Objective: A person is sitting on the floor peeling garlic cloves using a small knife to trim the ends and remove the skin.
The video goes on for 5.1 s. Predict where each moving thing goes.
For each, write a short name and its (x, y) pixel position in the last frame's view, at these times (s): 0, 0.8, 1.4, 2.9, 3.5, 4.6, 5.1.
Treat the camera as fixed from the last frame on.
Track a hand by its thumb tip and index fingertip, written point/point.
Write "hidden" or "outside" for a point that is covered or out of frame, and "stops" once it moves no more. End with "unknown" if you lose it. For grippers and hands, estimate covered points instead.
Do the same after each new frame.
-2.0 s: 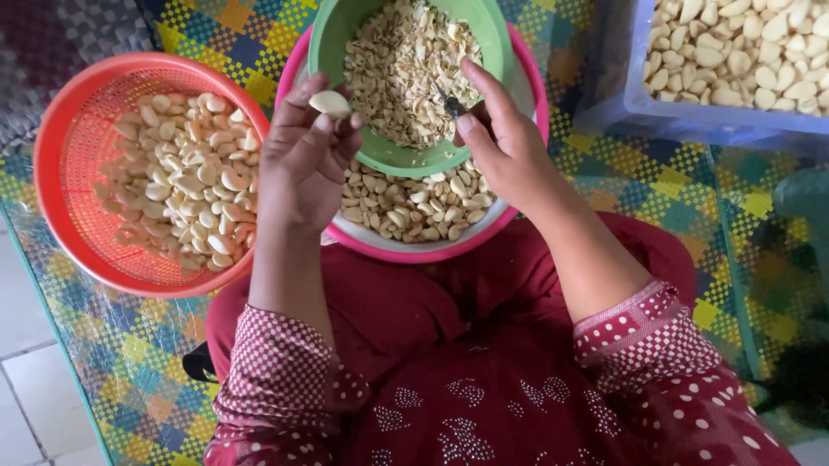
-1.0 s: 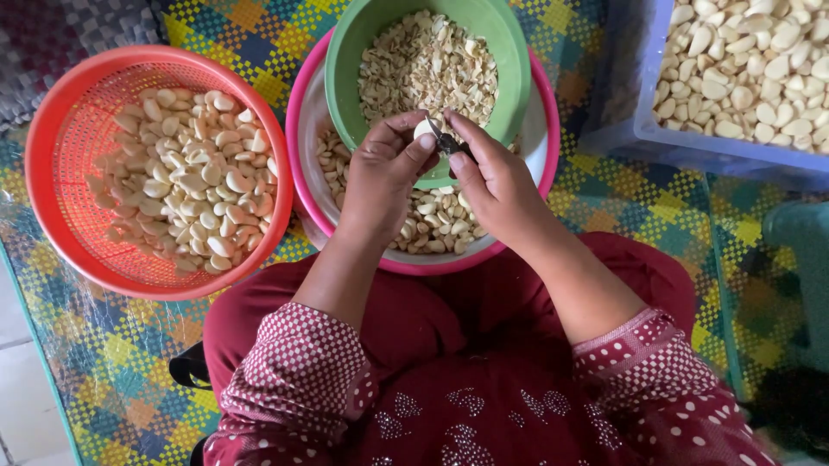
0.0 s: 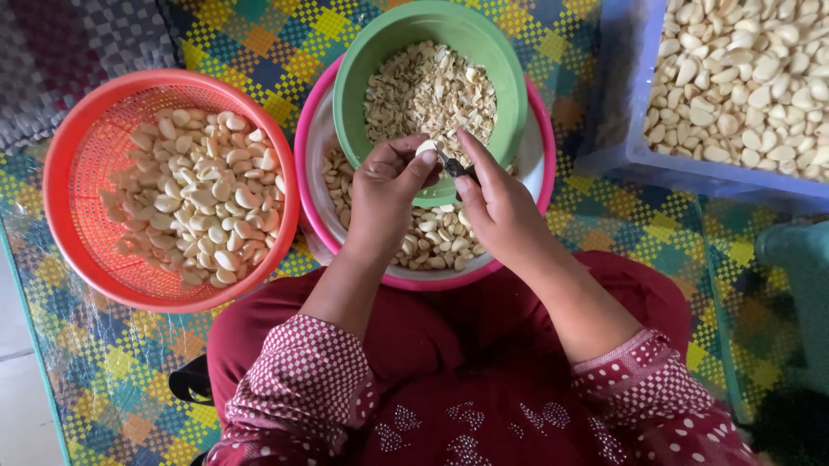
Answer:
small black-handled knife: (453, 167) (464, 153) (452, 171) (552, 91) (535, 106) (456, 161) (451, 163)
garlic clove: hidden hidden hidden hidden (437, 175) (416, 148) (413, 148)
left hand: (430, 153)/(423, 141) (424, 161)/(421, 135) (426, 163)/(415, 130) (490, 208)/(490, 191) (427, 182)/(438, 154) (415, 164)/(417, 128) (405, 154)/(412, 138)
right hand: (460, 183)/(457, 131) (473, 165)/(472, 112) (457, 178)/(456, 117) (556, 110)/(582, 58) (541, 119)/(558, 70) (467, 176)/(470, 121) (462, 177)/(463, 127)

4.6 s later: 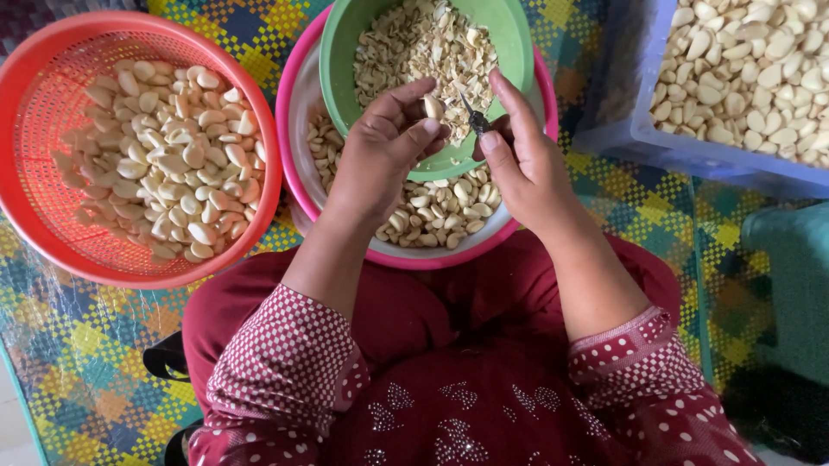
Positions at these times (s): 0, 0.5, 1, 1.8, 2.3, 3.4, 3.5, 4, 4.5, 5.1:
small black-handled knife: (478, 123) (473, 125) (458, 137) (467, 127) (462, 138) (459, 141) (459, 140) (462, 139) (461, 140) (469, 131)
left hand: (432, 125)/(433, 85) (422, 113)/(430, 95) (435, 121)/(427, 94) (434, 116)/(428, 99) (425, 114)/(418, 75) (427, 120)/(429, 95) (427, 121)/(429, 95) (422, 122)/(423, 90) (425, 127)/(432, 103) (413, 117)/(418, 89)
right hand: (488, 140)/(496, 78) (484, 142)/(489, 84) (465, 157)/(465, 106) (476, 146)/(479, 90) (472, 158)/(475, 96) (466, 157)/(470, 94) (465, 156)/(469, 93) (470, 159)/(480, 91) (466, 158)/(478, 87) (476, 148)/(489, 80)

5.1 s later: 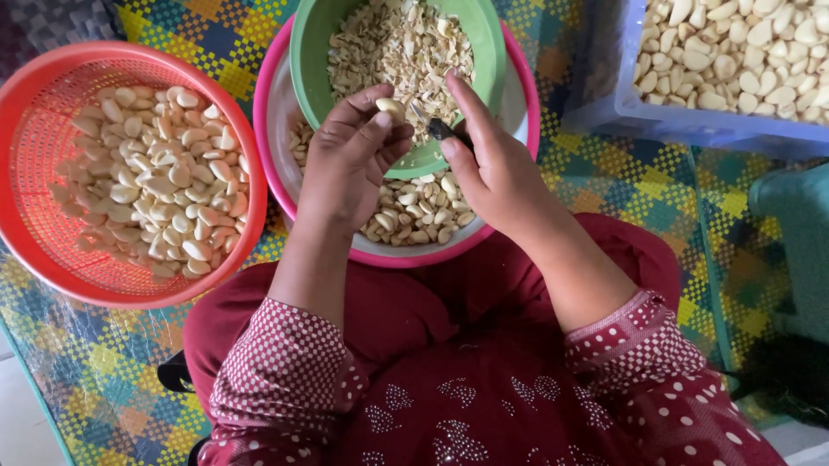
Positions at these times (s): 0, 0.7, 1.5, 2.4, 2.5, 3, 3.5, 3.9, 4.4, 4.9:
small black-handled knife: (439, 129) (430, 140) (436, 131) (430, 144) (435, 135) (462, 117) (460, 115) (456, 122) (605, 119) (544, 91)
garlic clove: (390, 109) (399, 114) (407, 126) (406, 126) (411, 137) hidden hidden hidden hidden hidden
left hand: (382, 119)/(386, 90) (387, 116)/(400, 96) (396, 133)/(408, 104) (390, 136)/(404, 107) (398, 146)/(414, 113) (427, 160)/(450, 102) (421, 155)/(417, 100) (378, 157)/(359, 84) (195, 151)/(189, 110) (341, 141)/(298, 96)
right hand: (448, 145)/(453, 76) (434, 153)/(442, 94) (442, 150)/(451, 77) (441, 162)/(443, 86) (446, 151)/(449, 76) (465, 128)/(487, 56) (463, 122)/(473, 67) (461, 133)/(474, 71) (567, 131)/(581, 88) (519, 99)/(527, 77)

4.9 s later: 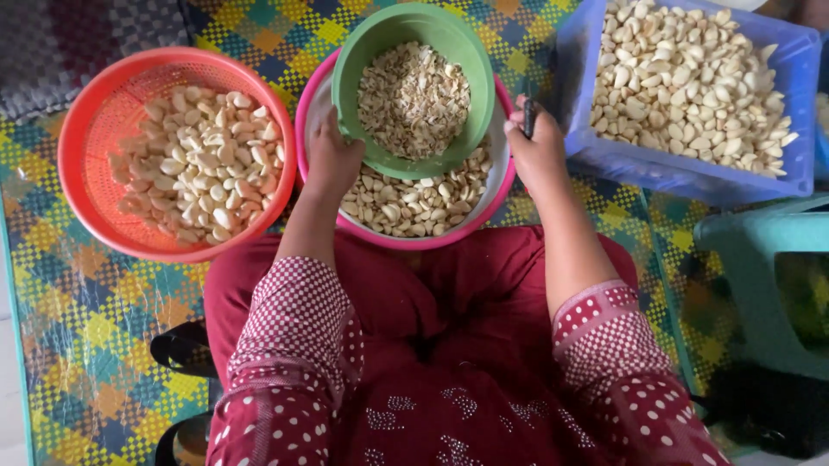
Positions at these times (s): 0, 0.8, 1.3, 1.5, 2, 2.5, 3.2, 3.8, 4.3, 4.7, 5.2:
small black-handled knife: (528, 119) (576, 82) (576, 83) (587, 83) (565, 88) (521, 109) (425, 129) (427, 123) (433, 129) (430, 134) (436, 129)
green bowl of garlic skins: (413, 91) (485, 55) (483, 65) (493, 66) (469, 95) (441, 133) (427, 130) stops
garlic clove: hidden hidden hidden (358, 95) (349, 78) (360, 81) (400, 105) (413, 116) stops
left hand: (365, 142)/(336, 105) (351, 130)/(353, 104) (369, 139)/(373, 135) (345, 93)/(351, 71) (339, 89)/(344, 56) (359, 96)/(348, 67) (402, 118)/(402, 96) (414, 127)/(413, 111) (409, 123)/(408, 101) stops
right hand: (509, 123)/(515, 109) (549, 90)/(551, 77) (550, 93)/(552, 79) (561, 92)/(564, 79) (540, 103)/(540, 87) (509, 124)/(521, 114) (433, 141)/(431, 103) (434, 136)/(432, 92) (440, 143)/(440, 98) (437, 149)/(440, 97) (444, 143)/(446, 96)

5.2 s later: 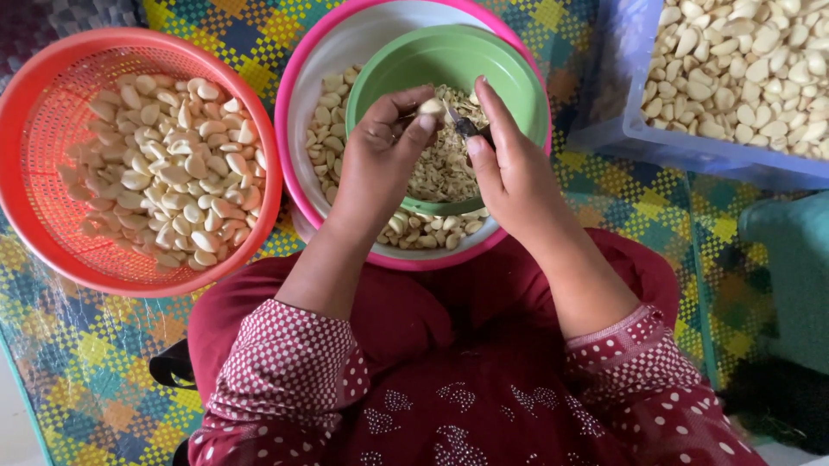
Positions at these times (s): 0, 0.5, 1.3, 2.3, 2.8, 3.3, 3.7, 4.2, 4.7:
small black-handled knife: (465, 128) (458, 133) (484, 118) (480, 124) (489, 128) (560, 87) (569, 72) outside outside
green bowl of garlic skins: (447, 119) (447, 119) (447, 119) (447, 119) (447, 119) (451, 115) (459, 106) (730, 21) (762, 25)
pink-rimmed white basin of garlic: (413, 131) (413, 131) (413, 131) (413, 131) (413, 131) (413, 131) (413, 131) (413, 131) (416, 110)
garlic clove: (431, 107) (443, 111) (434, 112) (427, 122) (345, 110) (259, 97) hidden hidden hidden
left hand: (430, 122)/(430, 91) (440, 129)/(435, 102) (431, 127)/(423, 88) (429, 144)/(397, 63) (412, 145)/(432, 85) (251, 114)/(226, 22) (304, 91)/(292, 28) (492, 105)/(535, 35) outside
right hand: (475, 146)/(480, 85) (463, 152)/(478, 89) (491, 132)/(502, 78) (486, 142)/(503, 77) (493, 142)/(521, 75) (536, 98)/(575, 62) (548, 102)/(569, 41) outside outside

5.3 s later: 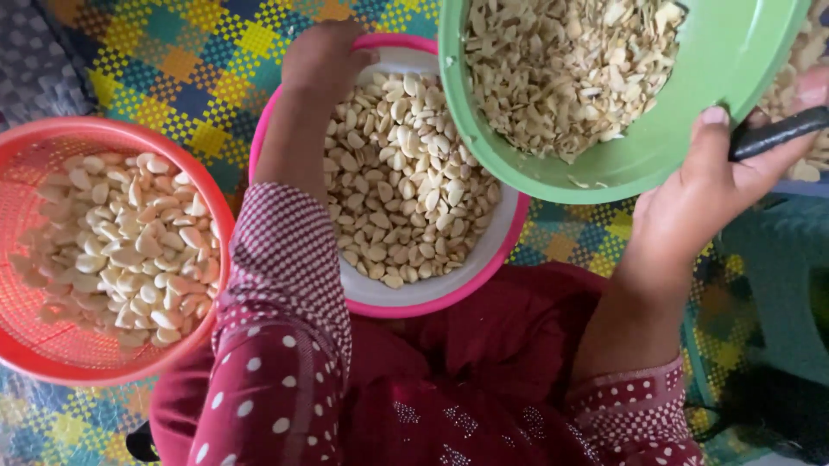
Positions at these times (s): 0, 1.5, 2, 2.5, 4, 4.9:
small black-handled knife: (777, 133) (545, 79) (523, 112) (527, 106) (451, 159) (428, 187)
green bowl of garlic skins: (615, 45) (419, 109) (398, 124) (402, 129) (397, 138) (397, 138)
left hand: (371, 56)/(362, 49) (371, 225)/(371, 209) (331, 222)/(325, 204) (330, 242)/(328, 220) (358, 160)/(369, 130) (379, 170)/(386, 151)
right hand: (710, 121)/(818, 78) (529, 95)/(553, 55) (509, 126)/(530, 87) (513, 119)/(527, 81) (459, 174)/(453, 127) (436, 202)/(427, 154)

